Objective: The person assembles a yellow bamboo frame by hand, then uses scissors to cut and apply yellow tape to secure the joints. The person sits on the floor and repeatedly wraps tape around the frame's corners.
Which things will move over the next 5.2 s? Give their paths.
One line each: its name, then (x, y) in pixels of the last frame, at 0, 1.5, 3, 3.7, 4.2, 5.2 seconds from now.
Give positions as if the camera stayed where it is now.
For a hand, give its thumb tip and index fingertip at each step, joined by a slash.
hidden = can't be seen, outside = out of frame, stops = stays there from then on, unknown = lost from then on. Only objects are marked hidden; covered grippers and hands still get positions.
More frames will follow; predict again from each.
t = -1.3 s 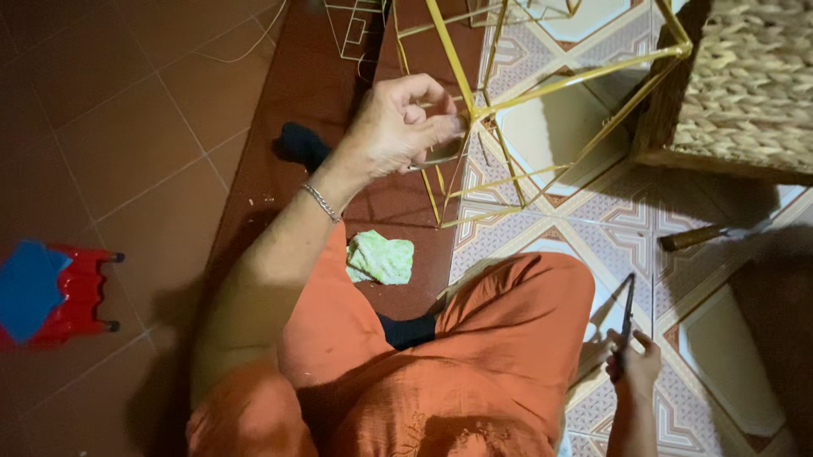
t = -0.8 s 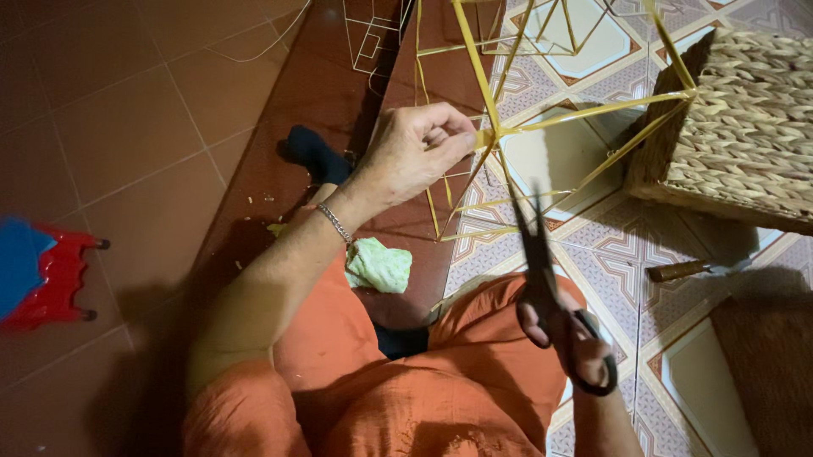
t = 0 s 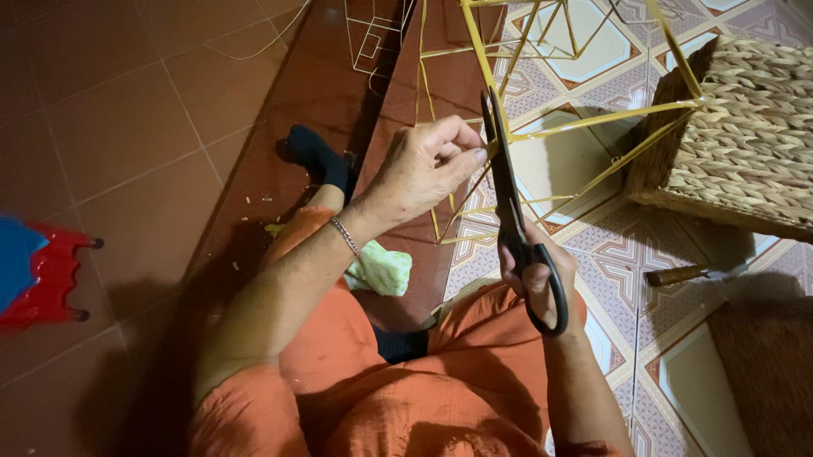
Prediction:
yellow bamboo frame: (540, 108) (511, 142) (439, 121) (448, 127) (452, 146) (437, 138)
black scissors: (514, 226) (577, 370) (587, 309) stops
roll of yellow tape: (467, 165) hidden (388, 102) (392, 226) (435, 252) (458, 217)
left hand: (483, 154)/(478, 152) (447, 228)/(446, 226) (362, 65)/(367, 69) (390, 216)/(395, 209) (440, 255)/(443, 240) (466, 229)/(464, 222)
right hand: (544, 273)/(505, 211) (568, 382)/(586, 380) (543, 151)/(524, 155) (537, 121)/(541, 110) (464, 254)/(464, 244) (484, 203)/(484, 205)

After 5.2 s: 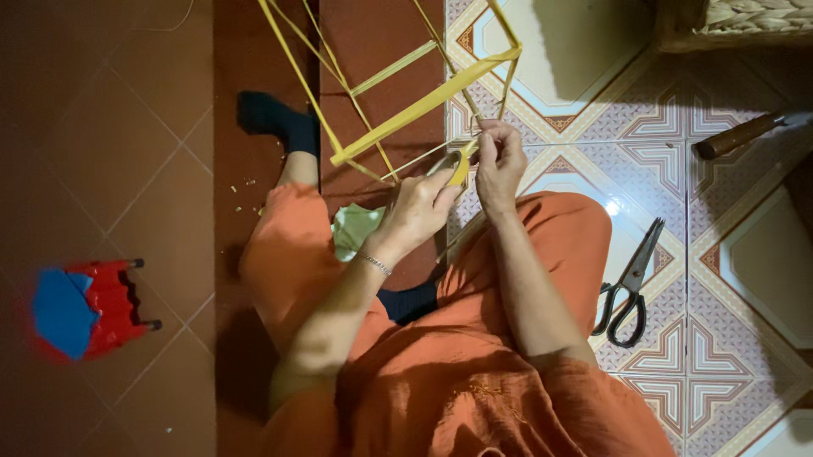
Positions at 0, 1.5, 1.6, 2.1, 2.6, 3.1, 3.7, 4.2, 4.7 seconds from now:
yellow bamboo frame: (394, 70) (375, 56) (373, 57) (386, 65) (406, 78) (410, 79) (408, 76) (395, 67) (393, 61)
roll of yellow tape: (450, 168) (438, 165) (435, 165) (405, 195) (377, 215) (344, 202) (334, 192) (345, 198) (267, 185)
left hand: (456, 187)/(454, 176) (445, 181)/(443, 166) (443, 181)/(439, 169) (419, 196)/(417, 188) (394, 214)/(398, 205) (369, 185)/(354, 193) (369, 183)/(355, 191) (363, 177)/(357, 190) (314, 164)/(306, 173)
right hand: (484, 133)/(485, 136) (467, 136)/(461, 133) (463, 138)/(459, 134) (465, 135)/(465, 136) (468, 133)/(467, 135) (468, 130)/(467, 135) (468, 131)/(466, 135) (463, 132)/(466, 131) (500, 42)/(497, 46)

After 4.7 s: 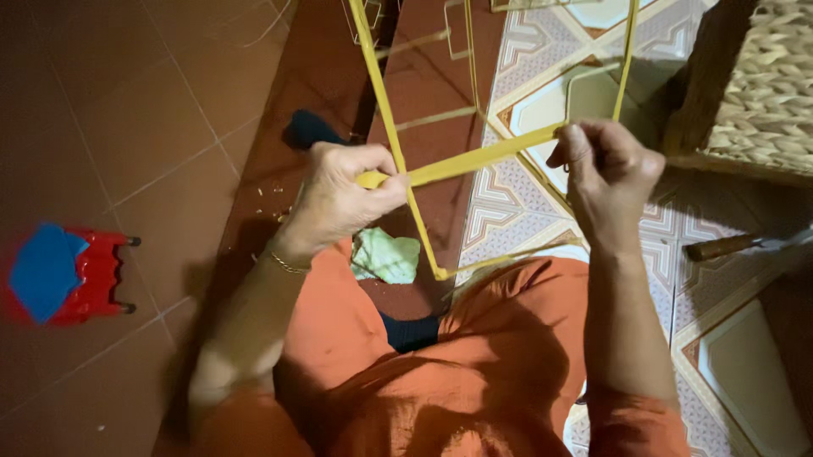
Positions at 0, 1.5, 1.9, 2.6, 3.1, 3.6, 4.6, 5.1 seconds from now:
yellow bamboo frame: (489, 114) (504, 89) (507, 85) (544, 76) (567, 75) (554, 68) (584, 35) (564, 34)
black scissors: (624, 359) (624, 359) (624, 359) (624, 359) (624, 359) (642, 343) (778, 348) (526, 176)
roll of yellow tape: (362, 182) (256, 31) (269, 7) (358, 31) (414, 46) (449, 48) (455, 71) (470, 73)
left hand: (406, 175)/(396, 180) (365, 19)/(360, 20) (370, 4)/(374, 5) outside outside (440, 16)/outside (466, 16)/(466, 14) (476, 10)/(478, 11)
right hand: (569, 122)/(564, 124) outside outside unknown

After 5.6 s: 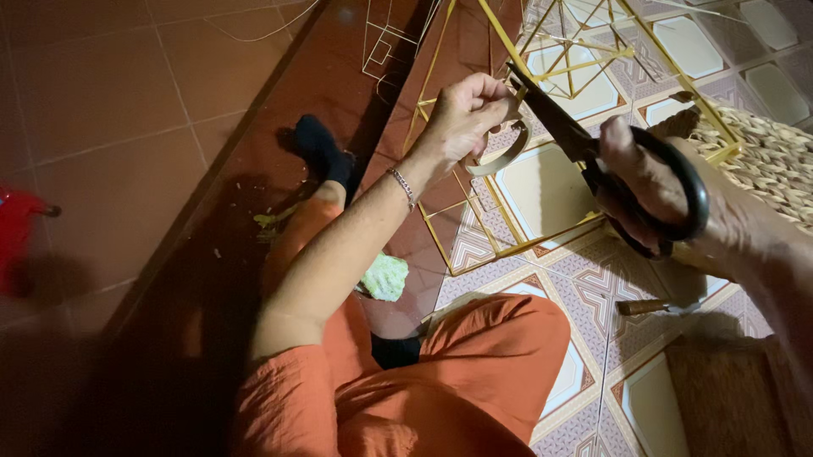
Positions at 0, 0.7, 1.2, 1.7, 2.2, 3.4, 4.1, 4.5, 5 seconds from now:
yellow bamboo frame: (559, 127) (571, 138) (571, 138) (571, 138) (581, 126) (554, 130) (549, 128) (566, 133) (548, 156)
black scissors: (597, 159) (750, 249) (624, 398) (574, 395) (594, 386) stops
roll of yellow tape: (495, 143) (480, 157) (496, 137) (549, 265) (559, 250) (561, 237) (567, 231) stops
left hand: (505, 104)/(507, 101) (501, 126)/(503, 123) (512, 87)/(510, 89) (563, 263)/(564, 257) (590, 223)/(591, 217) (588, 220)/(585, 216) stops
right hand: (623, 138)/(622, 209) (719, 259)/(665, 257) (617, 399)/(619, 396) (554, 402)/(582, 401) (612, 251)/(605, 239) (665, 152)/(651, 141) (696, 141)/(657, 146) (640, 163)/(608, 158) (620, 164)/(596, 183)

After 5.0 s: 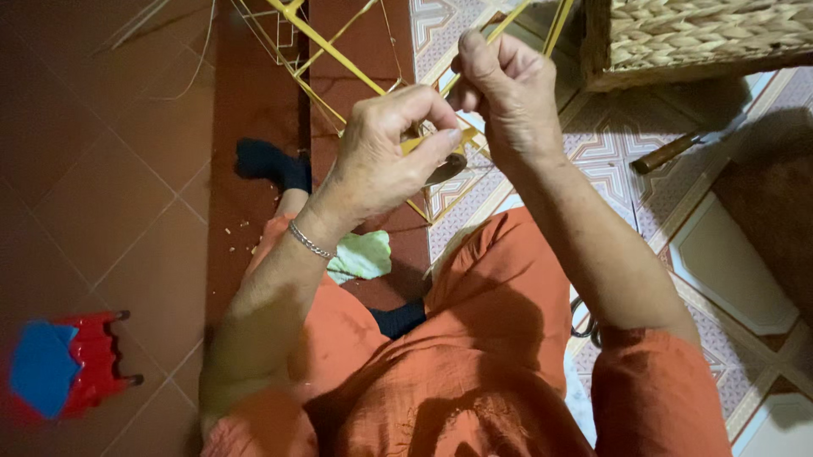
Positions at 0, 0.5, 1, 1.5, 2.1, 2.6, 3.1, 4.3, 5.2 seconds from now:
yellow bamboo frame: (400, 63) (406, 105) (312, 118) (276, 128) (249, 126) (351, 117) (377, 129) (400, 121) (405, 128)
roll of yellow tape: (434, 157) (342, 108) (151, 133) (125, 199) (84, 216) (261, 238) (305, 248) (312, 290) (336, 250)
left hand: (453, 132)/(445, 128) (330, 57)/(335, 57) (79, 91)/(76, 88) (40, 171)/(40, 189) (8, 192)/(4, 203) (218, 222)/(218, 221) (273, 231)/(277, 228) (320, 283)/(319, 279) (338, 242)/(333, 244)
right hand: (476, 33)/(471, 70) (517, 160)/(514, 163) (450, 181)/(448, 173) (434, 179)/(430, 175) (429, 179)/(429, 181) (515, 136)/(516, 139) (537, 148)/(527, 158) (462, 192)/(457, 185) (365, 214)/(369, 209)

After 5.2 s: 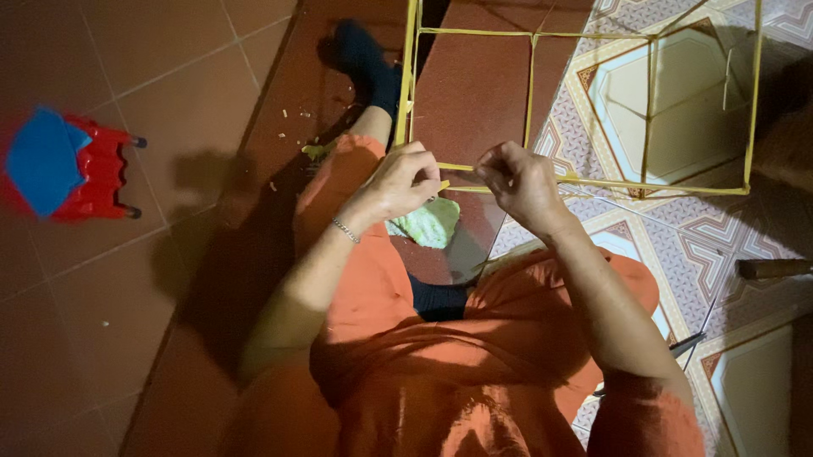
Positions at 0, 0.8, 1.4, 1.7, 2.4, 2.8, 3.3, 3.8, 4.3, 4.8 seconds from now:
yellow bamboo frame: (578, 95) (572, 93) (576, 92) (577, 88) (570, 83) (574, 87) (572, 82) (572, 85) (576, 111) (572, 120)
roll of yellow tape: (429, 190) (386, 213) (407, 175) (409, 192) (406, 204) (410, 179) (403, 186) (428, 200) (441, 200) (439, 200)
left hand: (435, 183)/(429, 182) (386, 204)/(386, 200) (419, 158)/(416, 160) (397, 153)/(394, 152) (429, 181)/(420, 189) (427, 162)/(424, 167) (434, 170)/(438, 167) (445, 168)/(441, 168) (454, 168)/(449, 168) (451, 169)/(448, 169)
right hand: (481, 169)/(489, 166) (481, 165)/(484, 165) (480, 162)/(485, 168) (478, 162)/(484, 166) (475, 162)/(480, 161) (475, 164)/(477, 163) (473, 165)/(465, 159) (487, 204)/(494, 202) (533, 193)/(538, 190) (533, 183)/(542, 185)

